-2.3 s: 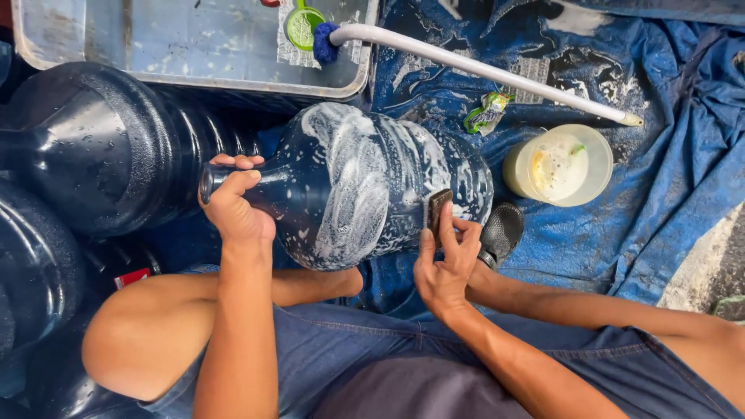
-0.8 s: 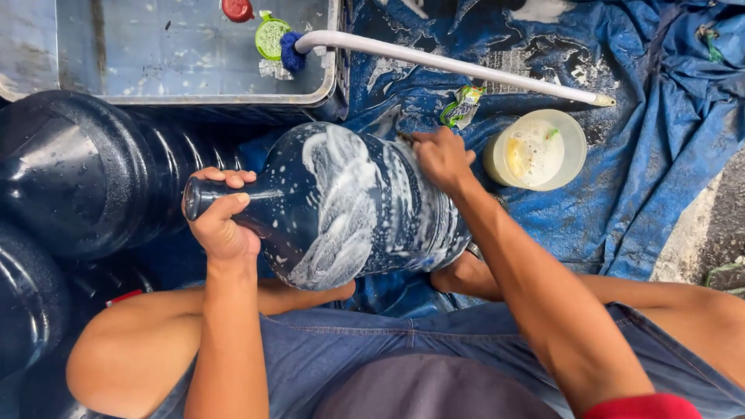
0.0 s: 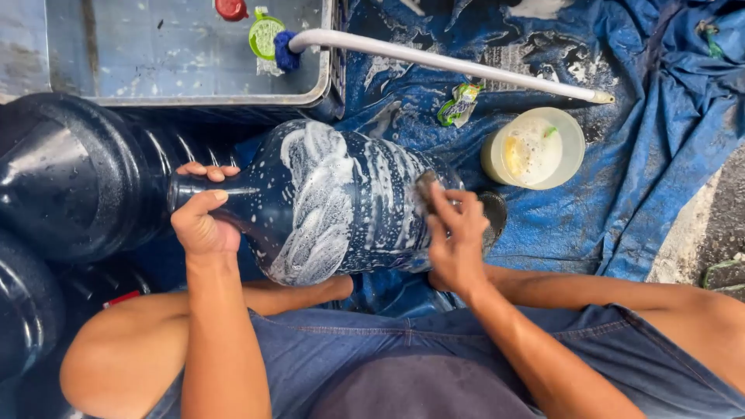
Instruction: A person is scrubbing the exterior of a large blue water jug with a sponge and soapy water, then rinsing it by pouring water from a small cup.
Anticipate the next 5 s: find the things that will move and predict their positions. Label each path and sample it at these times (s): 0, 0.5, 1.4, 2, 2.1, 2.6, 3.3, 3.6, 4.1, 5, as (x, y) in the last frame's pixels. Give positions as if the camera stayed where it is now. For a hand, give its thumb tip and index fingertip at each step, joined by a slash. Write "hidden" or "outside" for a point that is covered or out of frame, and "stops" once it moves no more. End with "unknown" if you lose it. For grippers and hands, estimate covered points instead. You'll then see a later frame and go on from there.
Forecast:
large blue water jug: (332, 203) (321, 206) (331, 222) (322, 199) (318, 196) (325, 198) (328, 199) (325, 191) (318, 192) (320, 216)
dark scrubbing sponge: (427, 190) (406, 201) (467, 176) (531, 148) (517, 131) (424, 202) (441, 167) (452, 174) (401, 186) (420, 179)
left hand: (229, 200)/(199, 174) (209, 173)/(176, 178) (235, 187)/(198, 169) (205, 169)/(168, 167) (197, 170)/(165, 177) (216, 169)/(182, 169) (229, 185)/(186, 166) (241, 189)/(191, 168) (206, 161)/(170, 161) (229, 168)/(194, 162)
right hand: (430, 217)/(431, 185) (421, 219)/(408, 198) (476, 195)/(473, 169) (527, 159)/(533, 153) (520, 144)/(521, 133) (415, 218)/(426, 190) (444, 190)/(448, 160) (453, 194)/(458, 165) (406, 212)/(402, 180) (427, 195)/(420, 173)

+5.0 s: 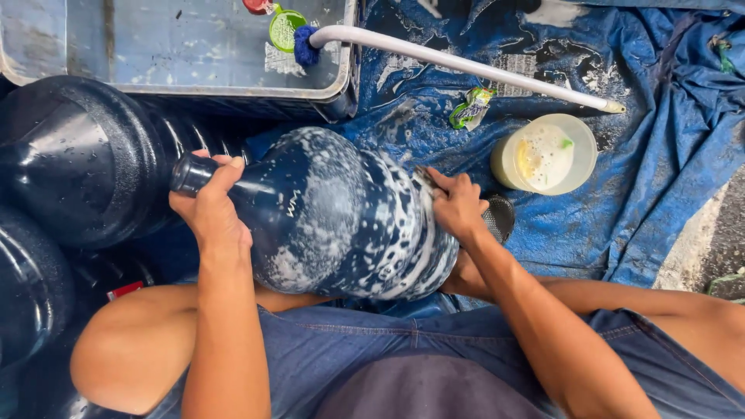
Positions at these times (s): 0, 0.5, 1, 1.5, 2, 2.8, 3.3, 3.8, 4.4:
large blue water jug: (329, 212) (325, 212) (309, 208) (318, 209) (454, 220) (418, 202) (336, 170) (326, 162) (320, 166)
dark scrubbing sponge: (427, 179) (421, 178) (391, 193) (483, 177) (494, 161) (529, 109) (521, 139) (514, 166) (331, 223)
left hand: (241, 161)/(207, 155) (263, 212)/(227, 178) (231, 151)/(184, 146) (230, 178)/(189, 156) (217, 169)/(226, 152) (354, 200)/(331, 115) (363, 183)/(336, 101) (358, 166)/(334, 87) (343, 173)/(324, 93)
right hand: (434, 195)/(427, 173) (433, 193)/(426, 171) (399, 218)/(394, 185) (489, 185)/(493, 164) (647, 158)/(632, 147) (557, 132)/(556, 89) (530, 177)/(539, 179) (543, 193)/(531, 145) (346, 309)/(329, 239)

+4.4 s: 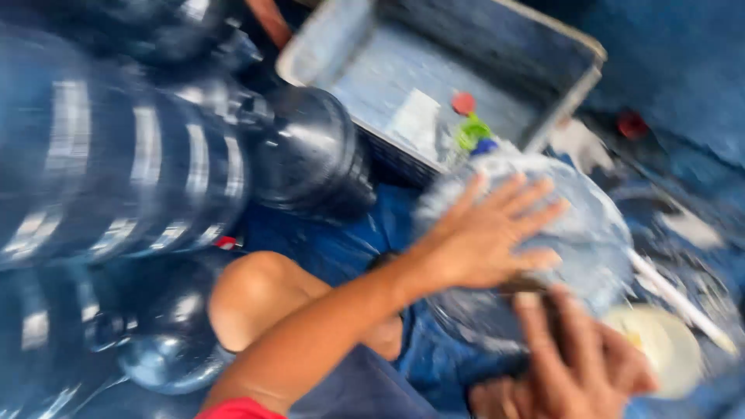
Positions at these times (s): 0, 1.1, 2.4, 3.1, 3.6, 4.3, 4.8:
large blue water jug: (524, 247) (506, 243) (526, 279) (563, 322) (555, 344) (558, 334) (549, 334)
dark scrubbing sponge: (530, 291) (547, 304) (598, 310) (549, 313) (477, 365) (494, 380) (648, 351)
left hand: (548, 262)/(558, 204) (530, 254)/(556, 218) (537, 311)/(584, 297) (516, 269)/(551, 237) (513, 267)/(540, 244) (512, 253)/(539, 231) (501, 254)/(530, 234)
right hand: (499, 360)/(524, 301) (548, 331)/(559, 310) (605, 358)/(597, 298) (584, 380)/(552, 302) outside/(484, 358) outside/(497, 370) (703, 390)/(656, 353)

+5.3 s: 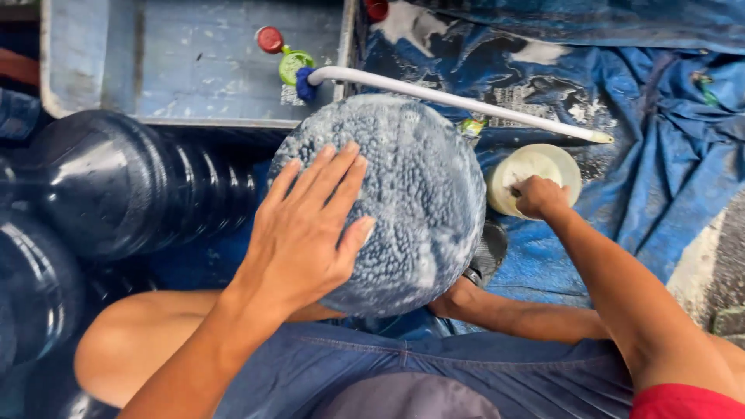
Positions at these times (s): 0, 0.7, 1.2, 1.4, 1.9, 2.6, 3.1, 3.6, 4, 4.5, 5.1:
large blue water jug: (378, 205) (357, 189) (355, 186) (355, 182) (342, 185) (340, 190) (355, 197) (356, 206) (361, 219) (368, 216) (350, 194)
dark scrubbing sponge: (517, 190) (408, 263) (410, 219) (355, 254) (427, 254) (426, 236) (402, 234) (396, 227) (437, 186) (463, 174) (455, 237)
left hand: (366, 223)/(360, 161) (399, 172)/(367, 93) (382, 152)/(348, 94) (384, 144)/(342, 86) (369, 153)/(349, 95) (376, 176)/(377, 117) (390, 182)/(407, 128) (383, 191)/(402, 141) (393, 214)/(412, 160) (391, 216)/(414, 165) (373, 207)/(404, 170)
right hand: (522, 199)/(512, 194) (422, 294)/(403, 263) (389, 271)/(411, 211) (376, 273)/(356, 246) (432, 272)/(440, 252) (425, 256)/(428, 240) (416, 273)/(399, 226) (416, 283)/(394, 220) (469, 217)/(437, 186) (479, 219)/(468, 174) (449, 256)/(468, 235)

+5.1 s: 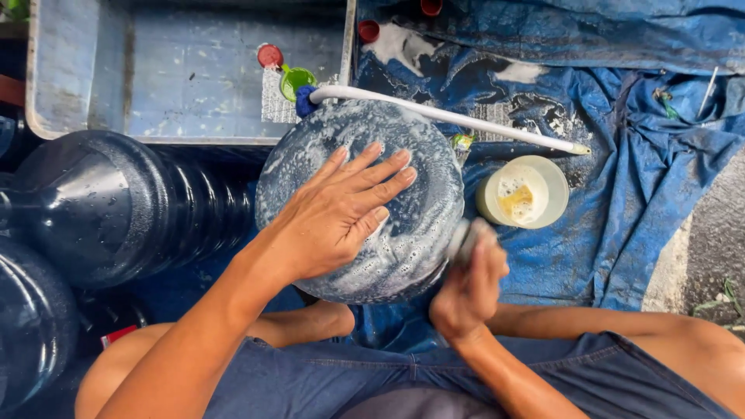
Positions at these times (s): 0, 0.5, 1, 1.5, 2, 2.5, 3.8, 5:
large blue water jug: (360, 201) (362, 207) (371, 214) (373, 236) (381, 241) (403, 272) (379, 221) (351, 193)
dark scrubbing sponge: (463, 242) (446, 219) (406, 263) (438, 200) (374, 291) (435, 168) (408, 296) (372, 295)
left hand: (383, 213)/(414, 176) (389, 236)/(418, 209) (372, 214)/(378, 165) (374, 225)/(397, 192) (342, 208)/(352, 158) (367, 204)/(374, 168) (384, 203)/(337, 128) (388, 155)/(340, 112)
right hand: (457, 262)/(478, 240) (445, 265)/(456, 216) (451, 295)/(409, 256) (432, 268)/(439, 196) (455, 329)/(373, 285) (468, 205)/(436, 161) (420, 318)/(410, 303) (376, 300)/(374, 305)

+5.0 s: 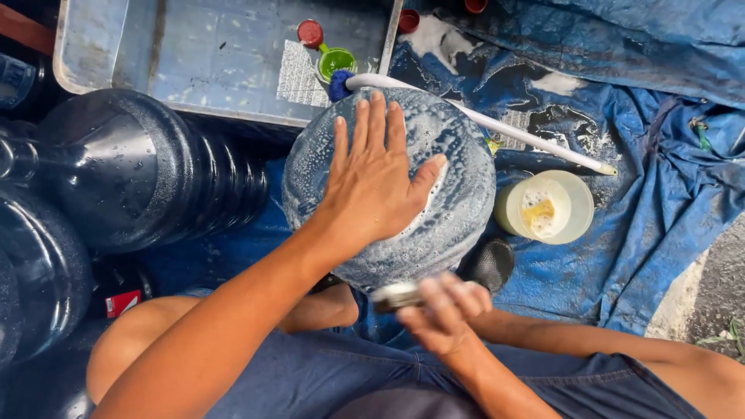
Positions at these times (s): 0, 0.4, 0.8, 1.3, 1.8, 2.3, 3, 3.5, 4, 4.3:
large blue water jug: (389, 192) (383, 193) (382, 209) (401, 224) (391, 240) (377, 224) (372, 212) (382, 226) (387, 245) (393, 268)
dark scrubbing sponge: (398, 297) (434, 284) (477, 264) (433, 253) (465, 253) (455, 277) (451, 274) (430, 314) (471, 216) (474, 224)
left hand: (434, 159)/(389, 109) (428, 173)/(396, 114) (422, 206)/(422, 144) (425, 221)/(448, 163) (424, 227)/(425, 153) (421, 224)/(433, 160) (420, 191)/(411, 136) (425, 237)/(449, 192) (415, 249)/(438, 196) (424, 250)/(432, 193)
right hand: (400, 302)/(401, 307) (441, 284)/(447, 277) (468, 283)/(485, 258) (478, 303)/(442, 243) (481, 285)/(477, 246) (460, 292)/(473, 276) (459, 275)/(476, 268) (459, 337)/(432, 307) (508, 257)/(478, 207) (499, 265)/(471, 216)

